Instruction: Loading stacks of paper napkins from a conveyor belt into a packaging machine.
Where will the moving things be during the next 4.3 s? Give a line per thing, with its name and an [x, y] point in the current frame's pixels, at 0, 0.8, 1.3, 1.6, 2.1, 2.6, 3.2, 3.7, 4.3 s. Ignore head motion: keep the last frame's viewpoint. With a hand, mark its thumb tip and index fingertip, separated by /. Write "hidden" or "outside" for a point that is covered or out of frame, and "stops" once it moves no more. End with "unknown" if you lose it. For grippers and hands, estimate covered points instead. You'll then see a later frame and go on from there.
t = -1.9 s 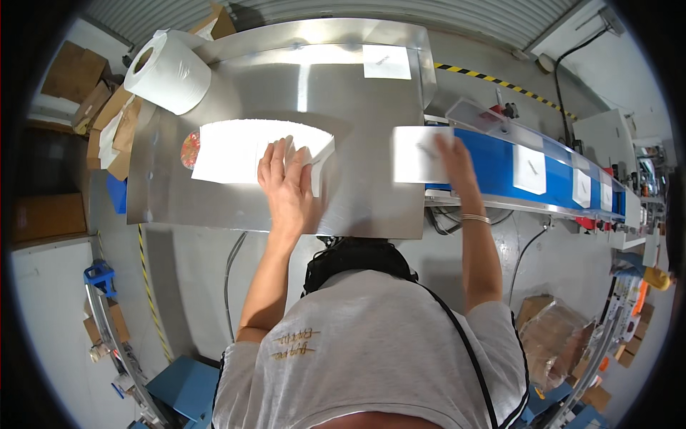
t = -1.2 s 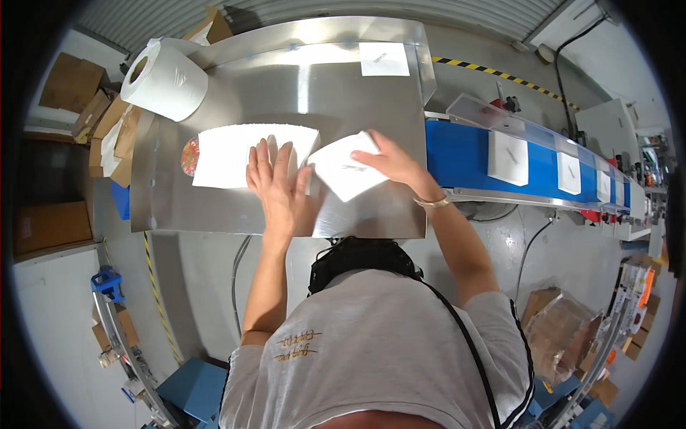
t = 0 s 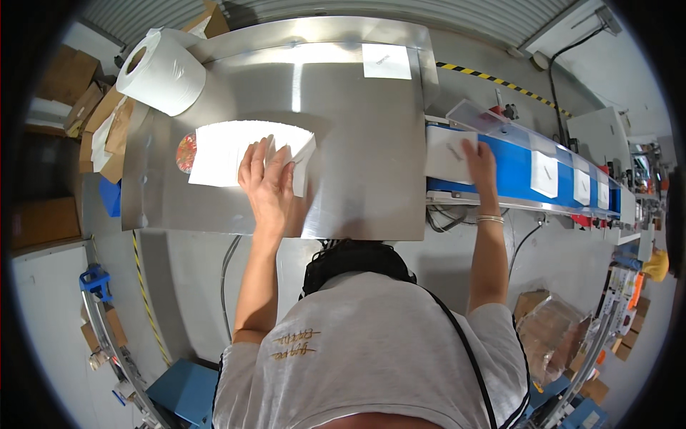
white napkin stack: [450, 153] [567, 188] [567, 188] [567, 188] [567, 188] [567, 188] hidden hidden hidden
white napkin stack: hidden [411, 156] [570, 179] [570, 179] [570, 179] [570, 179] [570, 179] [570, 179] hidden
white napkin stack: hidden hidden [280, 165] [342, 164] [569, 179] stops
white napkin stack: hidden hidden hidden hidden [270, 151] [383, 150] [505, 158] stops
white napkin stack: hidden hidden hidden hidden hidden hidden [232, 150] [444, 144] [592, 187]
left hand: [288, 167]/[286, 149] [277, 166]/[273, 148] [282, 167]/[283, 151] [270, 162]/[262, 142] [270, 163]/[273, 147] [258, 160]/[252, 142] [262, 164]/[260, 145] [246, 163]/[246, 145] [247, 158]/[239, 137]
right hand: [462, 140]/[470, 143] [426, 139]/[429, 139] [328, 158]/[324, 129] [372, 140]/[372, 131] [371, 144]/[377, 119] [406, 136]/[406, 131] [292, 154]/[288, 132] [459, 141]/[466, 138] [290, 148]/[287, 131]

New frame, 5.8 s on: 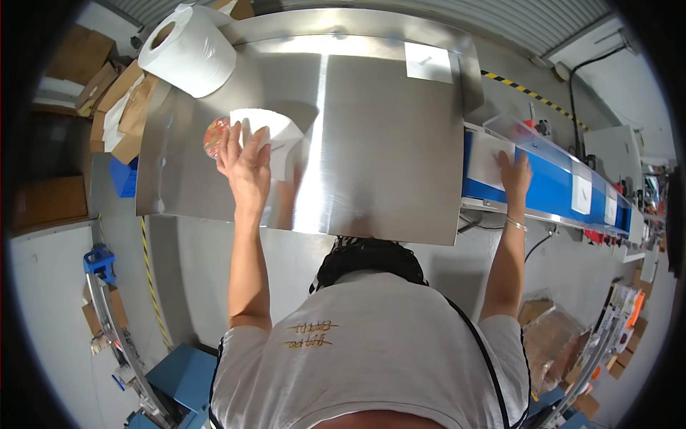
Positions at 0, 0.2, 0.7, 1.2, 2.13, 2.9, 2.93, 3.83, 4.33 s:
white napkin stack: [490, 159] [517, 167] [517, 167] [517, 167] [517, 167] hidden hidden hidden hidden
white napkin stack: hidden hidden [294, 145] [494, 173] [618, 221] [618, 221] [618, 221] hidden hidden
white napkin stack: hidden hidden hidden hidden [434, 185] [551, 187] stops
white napkin stack: hidden hidden hidden hidden hidden hidden hidden [451, 198] [529, 173]
white napkin stack: hidden hidden hidden hidden hidden hidden hidden [421, 173] [440, 180]
left hand: [264, 148]/[263, 130] [266, 151]/[271, 137] [263, 152]/[227, 128] [344, 171]/[333, 143] [398, 200]/[410, 183] [386, 192]/[395, 172] [385, 193]/[396, 173] [388, 192]/[394, 177] [381, 186]/[397, 174]
right hand: [495, 151]/[509, 146] [433, 135]/[443, 116] [319, 135]/[320, 124] [493, 162]/[492, 162] [429, 194]/[428, 163] [507, 169]/[522, 152] [495, 172]/[509, 150] [413, 181]/[409, 156] [533, 161]/[535, 163]

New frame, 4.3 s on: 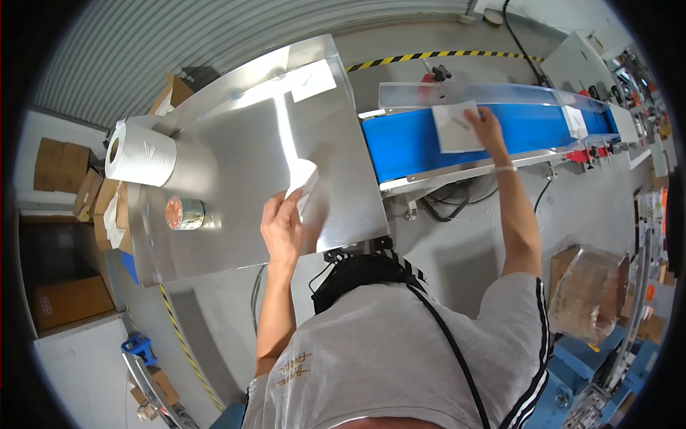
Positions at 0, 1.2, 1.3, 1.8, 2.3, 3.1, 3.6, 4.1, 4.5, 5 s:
white napkin stack: [458, 127] [584, 122] [584, 122] [584, 122] hidden hidden hidden hidden hidden hidden
white napkin stack: [303, 182] [506, 122] [519, 121] [568, 132] [568, 132] hidden hidden hidden hidden hidden
left hand: [292, 207]/[299, 191] [379, 179]/[380, 162] [370, 186]/[372, 170] [355, 201]/[359, 196] [364, 190]/[368, 186] [459, 409]/[463, 407] outside outside outside outside
right hand: [464, 114]/[471, 114] [513, 113]/[516, 111] [530, 116]/[536, 115] [398, 264]/[400, 265] [373, 322]/[371, 321] [349, 390]/[349, 388] outside outside outside outside

